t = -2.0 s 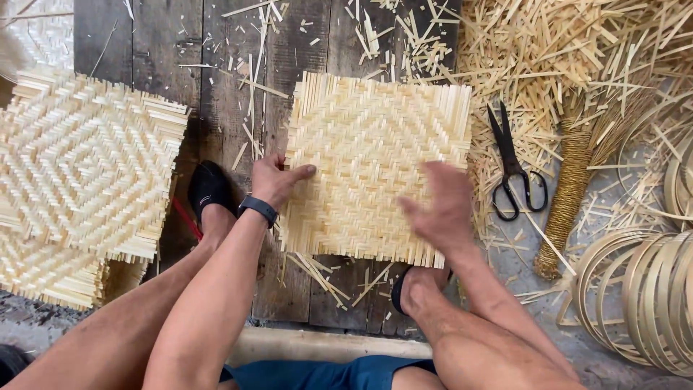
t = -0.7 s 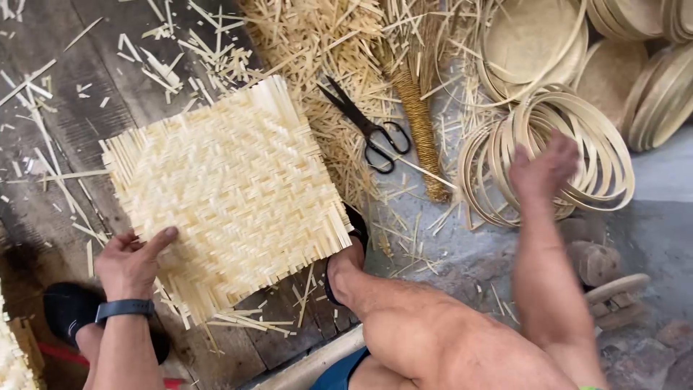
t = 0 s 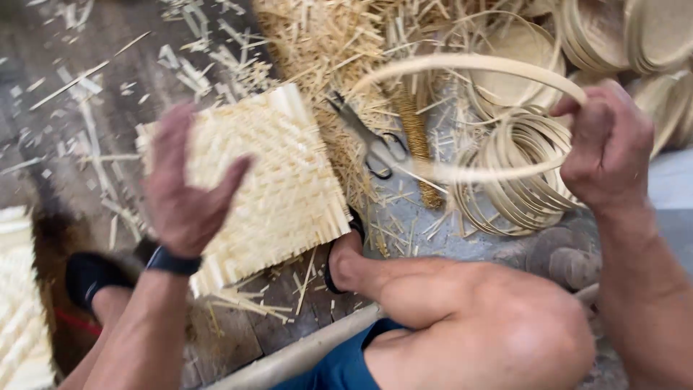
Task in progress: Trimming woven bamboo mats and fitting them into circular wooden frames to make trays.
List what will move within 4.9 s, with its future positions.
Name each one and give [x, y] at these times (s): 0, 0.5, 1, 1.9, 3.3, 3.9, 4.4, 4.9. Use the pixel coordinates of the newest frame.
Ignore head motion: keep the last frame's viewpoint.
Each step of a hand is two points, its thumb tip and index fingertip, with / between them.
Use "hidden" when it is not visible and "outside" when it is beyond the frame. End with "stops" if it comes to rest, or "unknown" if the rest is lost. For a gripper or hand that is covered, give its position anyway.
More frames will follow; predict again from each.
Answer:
square woven bamboo mat: [249, 190] [249, 190] [249, 190] [249, 190] [249, 190] [249, 190] [252, 171] [258, 182]
bamboo hoop: [466, 117] [344, 254] [338, 263] [252, 185] [258, 185] [256, 190] [263, 181] [265, 189]
left hand: [248, 163]/[192, 112] [221, 199]/[244, 232] [176, 186]/[231, 239] [109, 172]/[124, 200] [194, 219]/[182, 219] [192, 218]/[179, 214] [223, 121]/[227, 118] [229, 116]/[228, 140]
right hand: [592, 94]/[576, 110] [262, 213]/[311, 178] [249, 215]/[268, 209] [323, 101]/[323, 139] [316, 162]/[319, 156] [311, 164]/[312, 149] [246, 247]/[237, 212] [247, 126]/[256, 138]

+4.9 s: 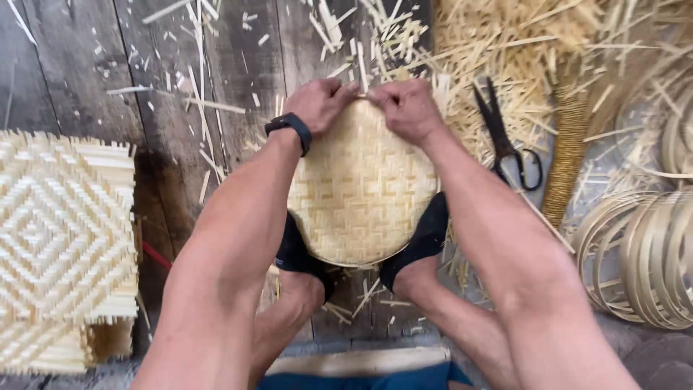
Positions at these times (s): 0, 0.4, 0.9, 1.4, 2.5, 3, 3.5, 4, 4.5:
square woven bamboo mat: [363, 182] [359, 193] [354, 188] [342, 191] [340, 202] [369, 191] [337, 207] [339, 206] [348, 202]
bamboo hoop: [364, 181] [359, 190] [354, 188] [347, 189] [340, 203] [369, 191] [337, 207] [339, 206] [348, 201]
round wooden mold: hidden hidden hidden hidden hidden [369, 191] [337, 205] [338, 203] [348, 201]
black scissors: [505, 146] [505, 146] [505, 146] [505, 146] [505, 146] [505, 146] [483, 162] [459, 206] [440, 158]
left hand: [356, 82]/[340, 107] [368, 93]/[341, 109] [355, 89]/[338, 122] [268, 138]/[273, 160] [244, 177]/[245, 174] [210, 179]/[275, 175] [382, 187]/[315, 165] [380, 224]/[369, 173] [380, 236]/[387, 180]
right hand: [371, 95]/[375, 114] [417, 115]/[411, 148] [415, 110]/[404, 148] [281, 117]/[324, 136] [416, 215]/[425, 199] [496, 188]/[452, 169] [478, 198]/[506, 174] [450, 220]/[476, 213] [450, 170]/[469, 163]

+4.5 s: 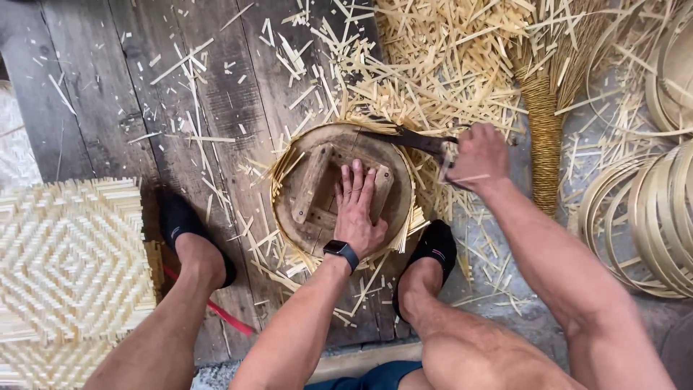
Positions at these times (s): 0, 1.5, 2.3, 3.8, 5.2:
black scissors: [433, 145] [429, 174] [432, 150] stops
left hand: [379, 220]/[372, 166] [386, 229]/[361, 184] [375, 240]/[361, 189] [376, 232]/[355, 176] [384, 228]/[347, 182]
right hand: [445, 155]/[465, 145] [441, 195]/[463, 177] [447, 161]/[461, 160] [457, 162]/[469, 161] [454, 161]/[462, 158]

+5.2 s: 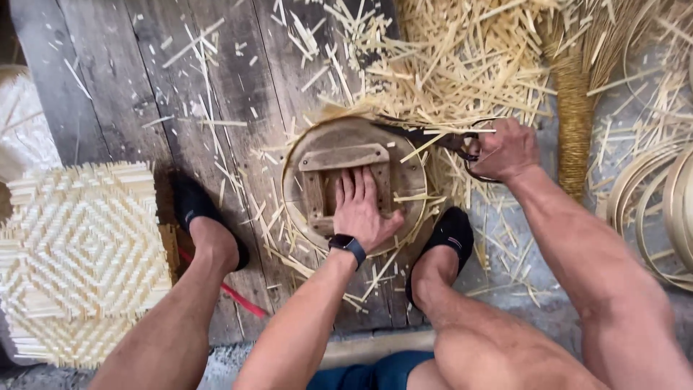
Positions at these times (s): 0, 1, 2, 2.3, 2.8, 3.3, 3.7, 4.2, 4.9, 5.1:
bamboo hoop: [354, 186] [357, 189] [346, 192] [352, 193] [339, 193] [357, 194] [368, 200] [360, 197] [360, 201] [364, 196]
round wooden mold: [353, 186] [357, 189] [346, 192] [352, 193] [339, 193] [357, 194] [367, 202] [363, 201] [361, 202] [366, 196]
black scissors: [449, 140] [457, 139] [441, 129] [414, 127] [482, 153] [446, 155] [516, 150] [508, 147] stops
left hand: [399, 217]/[362, 170] [376, 243]/[380, 183] [332, 237]/[358, 209] [324, 228]/[354, 210] [390, 222]/[352, 184] [385, 194]/[357, 175] [385, 126]/[381, 125] [399, 135]/[379, 128] [306, 165]/[296, 168] [301, 202]/[290, 204]
right hand: [474, 149]/[483, 147] [477, 148]/[490, 145] [475, 144]/[486, 139] [441, 142]/[447, 124] [475, 170]/[508, 171] [462, 165]/[477, 164] [514, 185]/[543, 158] [429, 187]/[432, 189] [423, 223]/[432, 214] [425, 228]/[433, 220]

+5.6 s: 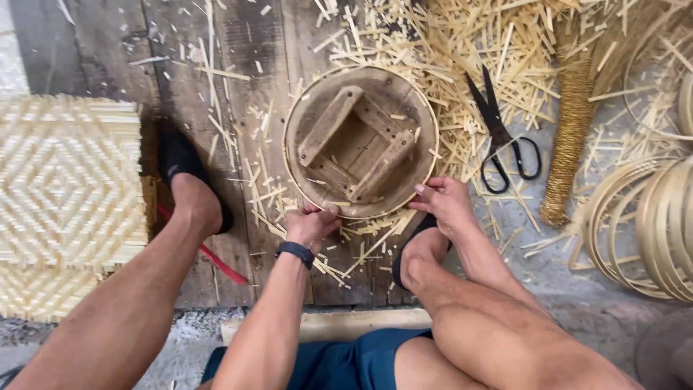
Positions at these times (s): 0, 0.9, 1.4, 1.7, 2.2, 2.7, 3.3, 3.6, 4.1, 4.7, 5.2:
square woven bamboo mat: hidden [378, 79] [297, 56] [293, 123] outside outside hidden hidden hidden hidden hidden
bamboo hoop: [361, 142] [381, 82] [296, 56] [293, 123] outside outside hidden hidden hidden hidden hidden
round wooden mold: [361, 142] [398, 106] [405, 170] [418, 191] [387, 161] [372, 142] [352, 139] [341, 137] [321, 134] hidden hidden
square woven bamboo mat: [65, 182] [65, 182] [65, 182] [65, 182] [65, 182] outside [336, 142] [336, 137] [377, 152] [340, 140] [326, 137]
left hand: [332, 204]/[323, 207] [357, 128]/[323, 108] [242, 75]/[240, 75] [261, 181]/[275, 178] [217, 107]/[169, 87] [72, 118]/[66, 98] [279, 151]/[241, 130] [268, 153]/[260, 155] [360, 213]/[358, 206] [275, 156]/[263, 153] [254, 150]/[225, 137]
right hand: [418, 187]/[423, 185] [411, 88]/[392, 85] [428, 116]/[397, 111] [423, 126]/[396, 119] [436, 140]/[409, 129] [432, 170]/[419, 154] [416, 154]/[420, 144] [359, 165]/[369, 120] [343, 180]/[334, 142] [371, 181]/[369, 140] outside

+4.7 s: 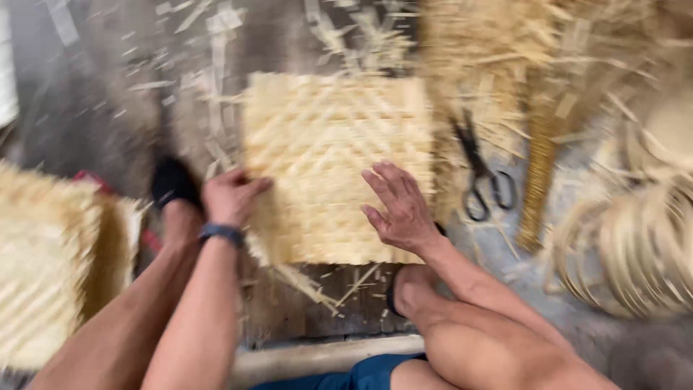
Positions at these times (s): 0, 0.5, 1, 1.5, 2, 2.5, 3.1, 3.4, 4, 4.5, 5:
square woven bamboo mat: [338, 168] [323, 164] [348, 185] stops
bamboo hoop: hidden outside outside outside outside outside outside [577, 268] [530, 189] [487, 210] [411, 127]
left hand: [266, 181]/[254, 178] [246, 175]/[212, 161] [219, 156]/[183, 142] [234, 150]/[210, 134] [278, 154]/[261, 135] [640, 288]/[635, 204] [688, 172]/[650, 105] [543, 137]/[507, 190] [352, 121]/[354, 166] [327, 125]/[354, 159] [265, 136]/[292, 156]
right hand: [367, 207]/[366, 169] [679, 269]/[687, 262] [688, 293]/outside outside outside outside outside outside outside/[688, 214] outside/[616, 190] [586, 155]/[535, 144]

